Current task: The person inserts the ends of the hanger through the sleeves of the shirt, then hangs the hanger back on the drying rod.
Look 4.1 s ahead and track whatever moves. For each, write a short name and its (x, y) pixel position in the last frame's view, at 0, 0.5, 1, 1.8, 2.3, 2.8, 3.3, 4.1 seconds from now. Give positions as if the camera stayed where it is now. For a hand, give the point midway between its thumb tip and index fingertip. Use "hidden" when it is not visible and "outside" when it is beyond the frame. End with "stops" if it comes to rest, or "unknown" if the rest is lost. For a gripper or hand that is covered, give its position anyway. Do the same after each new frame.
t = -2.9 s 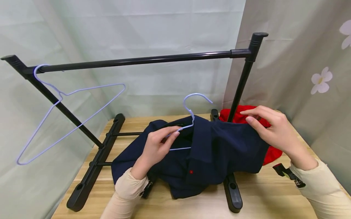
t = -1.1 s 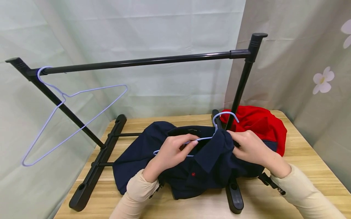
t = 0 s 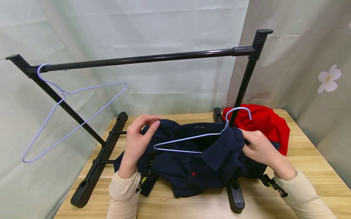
navy blue collared shirt: (197, 161) (197, 162) (198, 161) (205, 161) (208, 159) (203, 160) stops
lavender wire hanger: (223, 131) (225, 132) (227, 131) (233, 127) (239, 120) (235, 123) (232, 127) (226, 126)
left hand: (154, 122) (168, 134) (168, 136) (191, 146) (178, 142) (161, 140) (153, 139) (147, 132)
right hand: (230, 139) (232, 139) (235, 139) (239, 136) (244, 132) (242, 131) (244, 135) (236, 133)

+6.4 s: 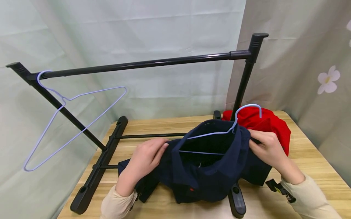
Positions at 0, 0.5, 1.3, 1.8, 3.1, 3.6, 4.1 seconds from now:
navy blue collared shirt: (200, 165) (200, 166) (200, 167) (198, 165) (195, 164) (195, 164) (191, 163)
lavender wire hanger: (232, 130) (220, 136) (212, 138) (201, 131) (198, 125) (196, 125) (183, 122)
left hand: (163, 145) (173, 149) (175, 150) (165, 144) (145, 141) (141, 144) (130, 144)
right hand: (238, 138) (226, 143) (223, 145) (230, 142) (241, 142) (237, 139) (245, 132)

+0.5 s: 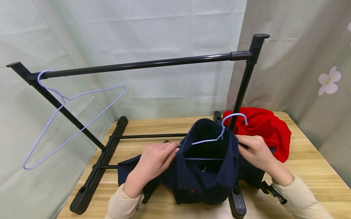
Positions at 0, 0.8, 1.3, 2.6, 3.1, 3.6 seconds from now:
navy blue collared shirt: (200, 167) (200, 168) (198, 166) (196, 165) (195, 165) (191, 164)
lavender wire hanger: (220, 137) (212, 139) (202, 132) (198, 125) (196, 126) (183, 123)
left hand: (173, 149) (175, 150) (165, 144) (145, 141) (141, 145) (130, 144)
right hand: (226, 144) (223, 146) (230, 142) (241, 143) (238, 140) (246, 133)

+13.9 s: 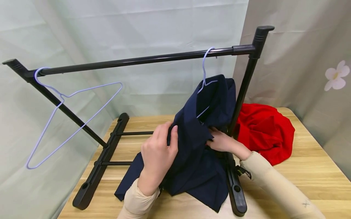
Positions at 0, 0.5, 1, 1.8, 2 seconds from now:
navy blue collared shirt: (192, 143) (194, 143) (185, 141) stops
left hand: (168, 126) (176, 128) (216, 138) (238, 143) (244, 142)
right hand: (198, 137) (204, 137) (220, 126) (257, 106) (261, 104)

